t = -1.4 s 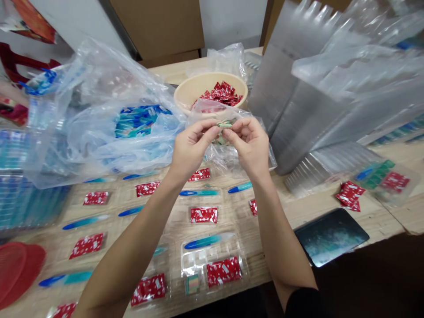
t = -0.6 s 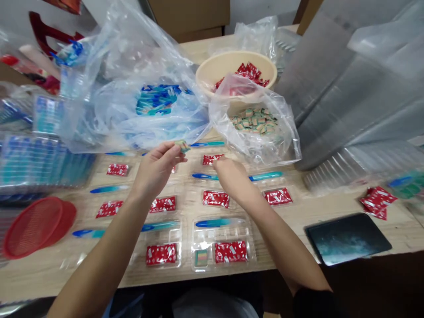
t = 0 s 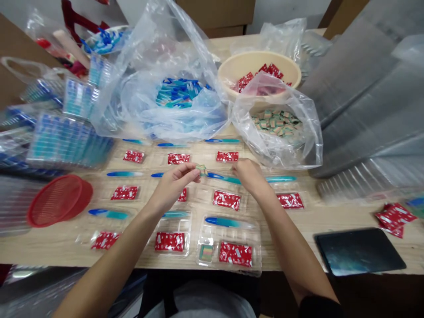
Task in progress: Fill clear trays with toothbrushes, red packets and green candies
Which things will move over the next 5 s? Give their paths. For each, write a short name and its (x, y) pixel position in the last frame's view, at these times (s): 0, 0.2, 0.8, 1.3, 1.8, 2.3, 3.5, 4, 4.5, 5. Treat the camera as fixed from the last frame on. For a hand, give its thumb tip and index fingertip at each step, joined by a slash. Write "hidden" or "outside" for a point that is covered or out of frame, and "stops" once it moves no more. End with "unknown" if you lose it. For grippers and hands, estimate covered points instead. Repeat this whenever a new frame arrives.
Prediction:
green and tan wrapped candy: (201, 169) (202, 170) (204, 168) (202, 167) (203, 171) (205, 174) (201, 183) (202, 191) (203, 198) (203, 197)
left hand: (201, 170)/(200, 170) (203, 172)/(201, 171) (202, 168)/(201, 167) (201, 168)/(200, 162) (201, 167)/(200, 159) (201, 183)/(212, 164) (199, 185)/(199, 181) (198, 194)/(201, 192) (201, 196)/(201, 194) (200, 194)/(198, 195)
right hand: (237, 170)/(234, 174) (236, 168)/(232, 172) (212, 168)/(209, 173) (210, 168)/(208, 169) (202, 178)/(195, 162) (201, 180)/(199, 174) (202, 189)/(203, 180) (213, 187)/(211, 184) stops

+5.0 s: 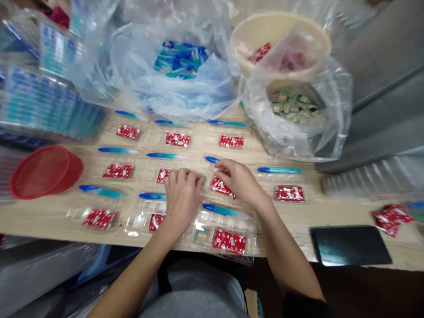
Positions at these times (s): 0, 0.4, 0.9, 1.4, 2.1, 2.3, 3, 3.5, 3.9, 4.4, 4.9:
green and tan wrapped candy: hidden hidden hidden hidden (288, 102) (302, 92) (311, 86) (307, 83) (315, 86) (307, 91) (316, 79)
left hand: (200, 179)/(198, 179) (199, 181)/(199, 179) (193, 181)/(197, 181) (198, 174)/(201, 174) (249, 122)/(255, 119) (285, 94)/(294, 85) (301, 84)/(308, 84) (295, 76)/(295, 77) (305, 87)/(309, 84) (300, 90)/(300, 88) (299, 90)/(301, 84)
right hand: (216, 173)/(212, 169) (280, 102)/(268, 101) (263, 111)/(256, 107) (273, 114)/(264, 114) (285, 103)/(277, 99) (311, 90)/(306, 83) (304, 92)/(303, 83) (318, 86)/(314, 83) (309, 88)/(317, 83) (308, 94)/(308, 89) (325, 84)/(319, 75)

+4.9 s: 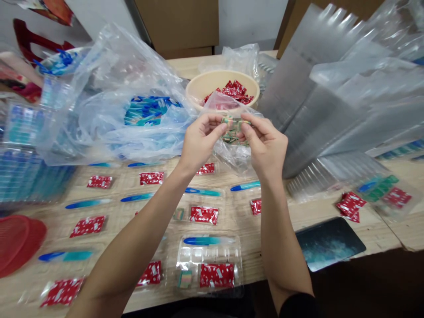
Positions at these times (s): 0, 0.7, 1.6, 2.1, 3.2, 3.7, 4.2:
green and tan wrapped candy: (233, 120) (227, 124) (229, 190) (237, 213) (240, 211) stops
left hand: (229, 126)/(228, 122) (226, 125)/(226, 122) (227, 197)/(232, 191) (209, 213)/(215, 206) (181, 226)/(189, 216) (175, 222)/(184, 216) (181, 213)/(188, 208)
right hand: (239, 122)/(235, 116) (236, 127)/(232, 124) (231, 201)/(227, 187) (235, 212)/(237, 211) (235, 161)/(230, 161) (226, 148)/(219, 142) (222, 143)/(217, 141)

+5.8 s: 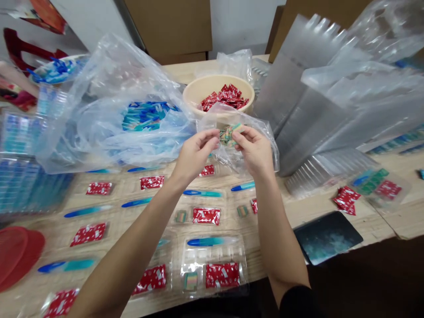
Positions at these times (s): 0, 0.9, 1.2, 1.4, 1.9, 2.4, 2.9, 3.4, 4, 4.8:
green and tan wrapped candy: (231, 133) (232, 130) (236, 135) (231, 132) (241, 136) (235, 142) (230, 138) (237, 140) (240, 137) (241, 138)
left hand: (218, 139)/(222, 134) (228, 127)/(227, 131) (233, 136)/(233, 138) (228, 133)/(228, 134) (241, 140)/(238, 139) (232, 144)/(233, 143) (228, 140)/(232, 137) (233, 144)/(240, 134) (240, 146)/(246, 133) (236, 141)/(243, 132)
right hand: (230, 133)/(229, 132) (233, 132)/(233, 130) (234, 137)/(238, 138) (237, 136)/(240, 135) (243, 134)/(242, 134) (241, 139)/(243, 125) (232, 145)/(232, 130) (234, 147)/(230, 136) (240, 140)/(231, 129) (243, 137)/(237, 130)

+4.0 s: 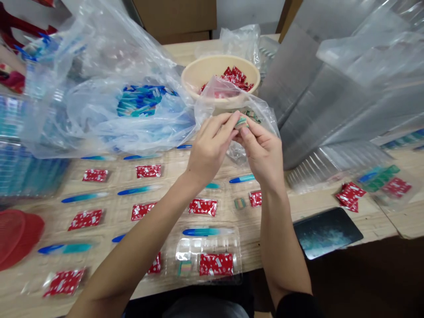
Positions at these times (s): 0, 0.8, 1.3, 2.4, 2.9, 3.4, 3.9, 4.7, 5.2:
green and tan wrapped candy: (240, 122) (241, 124) (228, 129) (179, 162) (178, 162) (171, 164) hidden hidden hidden
clear plastic bag of green candies: (236, 121) (236, 121) (236, 121) (236, 121) (236, 121) (236, 121) (238, 122) (235, 135) (235, 135)
left hand: (239, 132)/(247, 118) (235, 127)/(243, 116) (225, 133)/(226, 121) (117, 233)/(130, 223) (110, 234)/(123, 224) (119, 221)/(132, 211) (230, 69)/(248, 105) (226, 163)/(222, 157) (224, 162)/(223, 155)
right hand: (240, 125)/(231, 113) (243, 123)/(237, 115) (229, 129)/(230, 123) (180, 160)/(178, 162) (179, 160)/(176, 163) (171, 155)/(176, 158) (232, 119)/(226, 108) (229, 139)/(229, 138) (236, 141)/(232, 140)

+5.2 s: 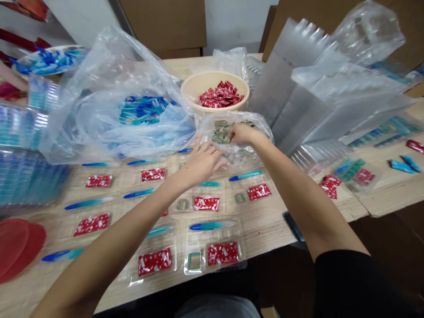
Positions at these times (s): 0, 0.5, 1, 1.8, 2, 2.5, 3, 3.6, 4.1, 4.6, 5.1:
green and tan wrapped candy: hidden hidden (227, 131) (225, 131) (227, 129) (224, 128) (221, 131) (217, 132) (218, 128) (221, 130) (223, 127)
green and tan wrapped candy: hidden hidden hidden hidden (232, 138) (232, 152) (229, 145) (225, 136) (226, 131) stops
left hand: (225, 161)/(223, 156) (223, 154)/(224, 149) (221, 131)/(225, 132) (223, 134)/(224, 130) (223, 132)/(226, 128) (218, 127)/(219, 127) (217, 127)/(220, 129) (214, 130)/(211, 129) (215, 129)/(216, 127) (218, 129)/(218, 127) (221, 128)/(225, 121)
right hand: (233, 144)/(229, 143) (232, 135)/(227, 136) (223, 133)/(222, 129) (227, 129)/(226, 131) (228, 125)/(228, 130) (228, 133)/(222, 130) unknown

